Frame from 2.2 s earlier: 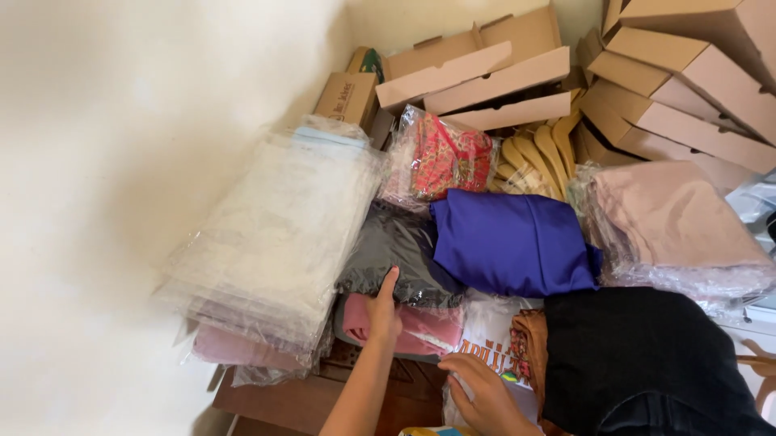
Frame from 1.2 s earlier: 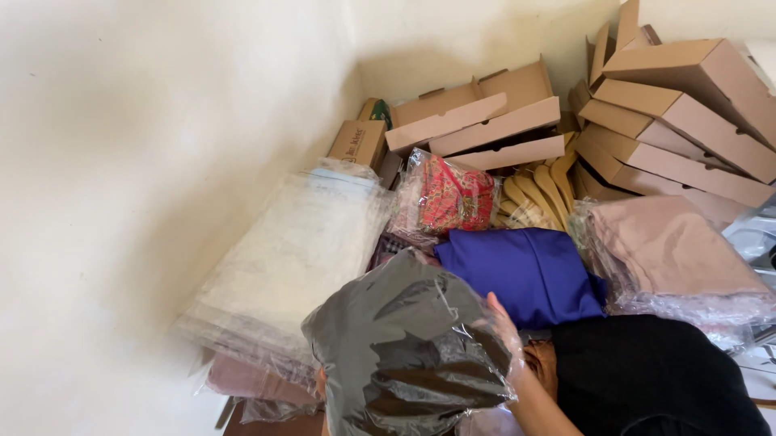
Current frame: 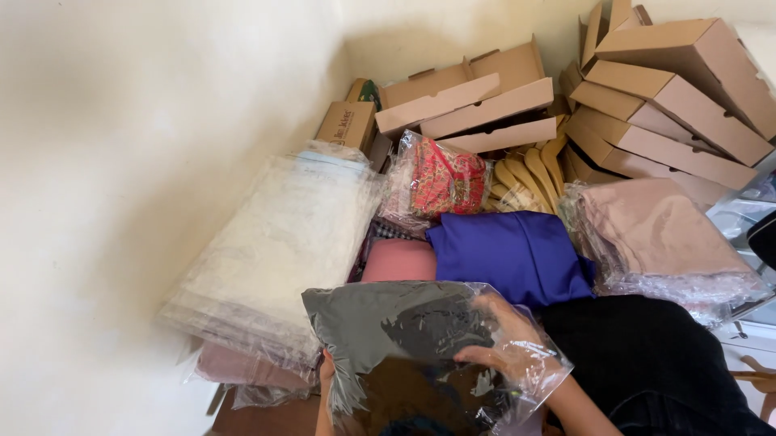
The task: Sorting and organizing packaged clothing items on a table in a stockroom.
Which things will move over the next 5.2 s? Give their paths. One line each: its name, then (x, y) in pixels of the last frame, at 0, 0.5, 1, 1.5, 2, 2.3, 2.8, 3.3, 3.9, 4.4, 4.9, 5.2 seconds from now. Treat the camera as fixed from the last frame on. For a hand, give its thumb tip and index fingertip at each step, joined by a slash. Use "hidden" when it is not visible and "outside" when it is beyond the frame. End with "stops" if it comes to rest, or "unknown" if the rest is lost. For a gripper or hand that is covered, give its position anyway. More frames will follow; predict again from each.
black garment: (406, 357) (401, 366) (441, 342) (516, 258) (512, 270) stops
clear plastic bag: (434, 357) (422, 363) (468, 346) (408, 302) (379, 294) (421, 284) (455, 268) (460, 261) (472, 241) (499, 260) (487, 257) (499, 262)
left hand: (312, 388)/(330, 378) (341, 326)/(348, 324) (353, 312)/(357, 304) (282, 323)/(290, 305) (274, 330)/(276, 310) (295, 321)/(294, 302) (325, 320)/(364, 298) (383, 342)/(384, 336) (407, 328)/(405, 320) (440, 360)/(435, 343) (415, 337)/(415, 331) (393, 299)/(400, 303)
right hand: (458, 357)/(472, 300) (449, 388)/(456, 312) (482, 345)/(472, 325) (555, 258)/(543, 242) (547, 284)/(550, 284) (580, 296)/(564, 289) (546, 274)/(543, 264) (574, 259)/(553, 255) (457, 332)/(444, 329) (489, 323)/(478, 320) (490, 360)/(489, 337) (523, 366)/(518, 339)

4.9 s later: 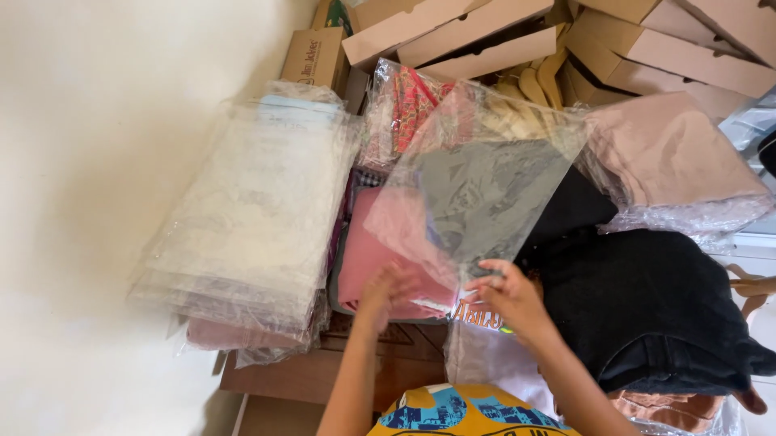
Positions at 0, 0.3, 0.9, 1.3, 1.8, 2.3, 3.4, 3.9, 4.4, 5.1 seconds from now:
clear plastic bag: (475, 184) (489, 189) (502, 182) (523, 198) (524, 218) (502, 214) (208, 202) (229, 196) (235, 197) (255, 184)
left hand: (404, 272)/(405, 266) (379, 236)/(387, 239) (406, 267)/(411, 263) (464, 301)/(461, 274) (407, 188)/(416, 192) (422, 238)/(405, 199) (244, 285)/(235, 268) (240, 245)/(246, 222) (268, 283)/(248, 262) (344, 281)/(344, 275)
right hand: (480, 289)/(479, 266) (513, 293)/(509, 266) (596, 250)/(589, 214) (489, 291)/(479, 279) (547, 313)/(538, 291) (506, 297)/(491, 282) (359, 296)/(354, 275) (425, 319)/(421, 306) (421, 329)/(415, 314) (417, 322)/(414, 305)

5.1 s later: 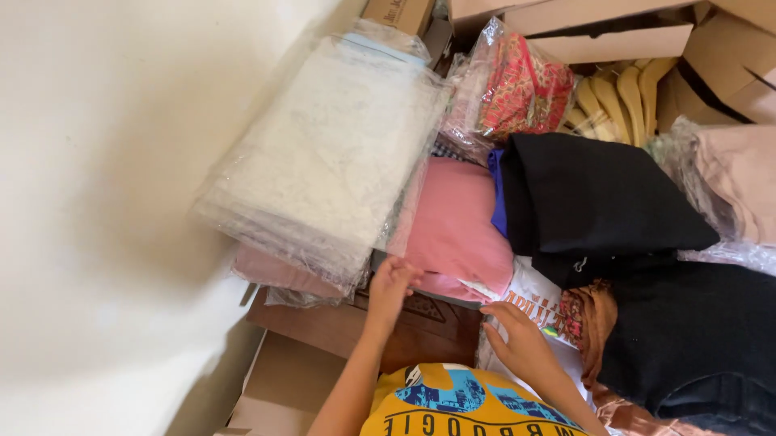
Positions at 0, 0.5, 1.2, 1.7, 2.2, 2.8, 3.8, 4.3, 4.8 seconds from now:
black garment: (597, 203) (597, 203) (597, 203) (597, 203) (597, 203) (578, 201) (494, 251) (495, 258) (489, 270)
clear plastic bag: (339, 145) (335, 151) (324, 143) (329, 165) stops
left hand: (409, 268)/(407, 261) (345, 244)/(359, 245) (222, 159)/(223, 154) (267, 197)/(258, 180) (395, 267)/(403, 262) (547, 277)/(558, 223) (542, 243)/(538, 209) (523, 255)/(526, 235) (522, 266)/(516, 253)
right hand: (486, 330)/(483, 311) (474, 316)/(472, 296) (343, 258)/(349, 213) (315, 256)/(309, 213) (487, 274)/(491, 247) (632, 285)/(624, 208) (571, 236)/(573, 214) (567, 245)/(584, 225) (590, 210)/(579, 215)

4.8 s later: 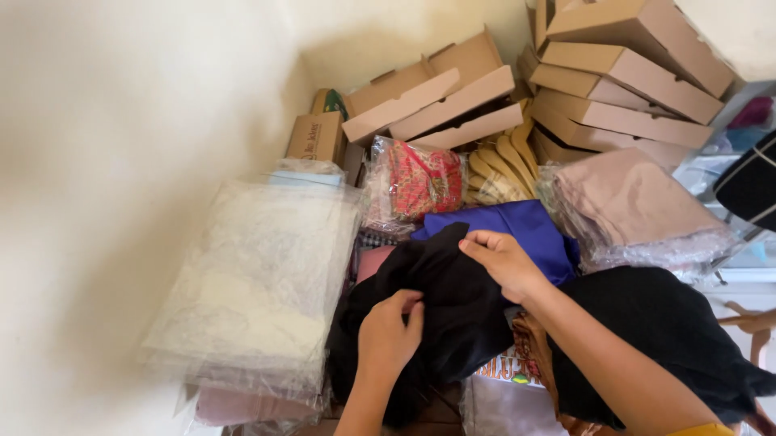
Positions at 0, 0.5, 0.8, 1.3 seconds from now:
black garment: (422, 321) (405, 330) (410, 331) (438, 304)
left hand: (425, 307)/(419, 298) (442, 280)/(436, 272) (447, 284)/(425, 280) (416, 314)/(397, 311)
right hand: (462, 245)/(458, 251) (439, 275)/(443, 280) (447, 267)/(457, 279) (469, 219)/(479, 231)

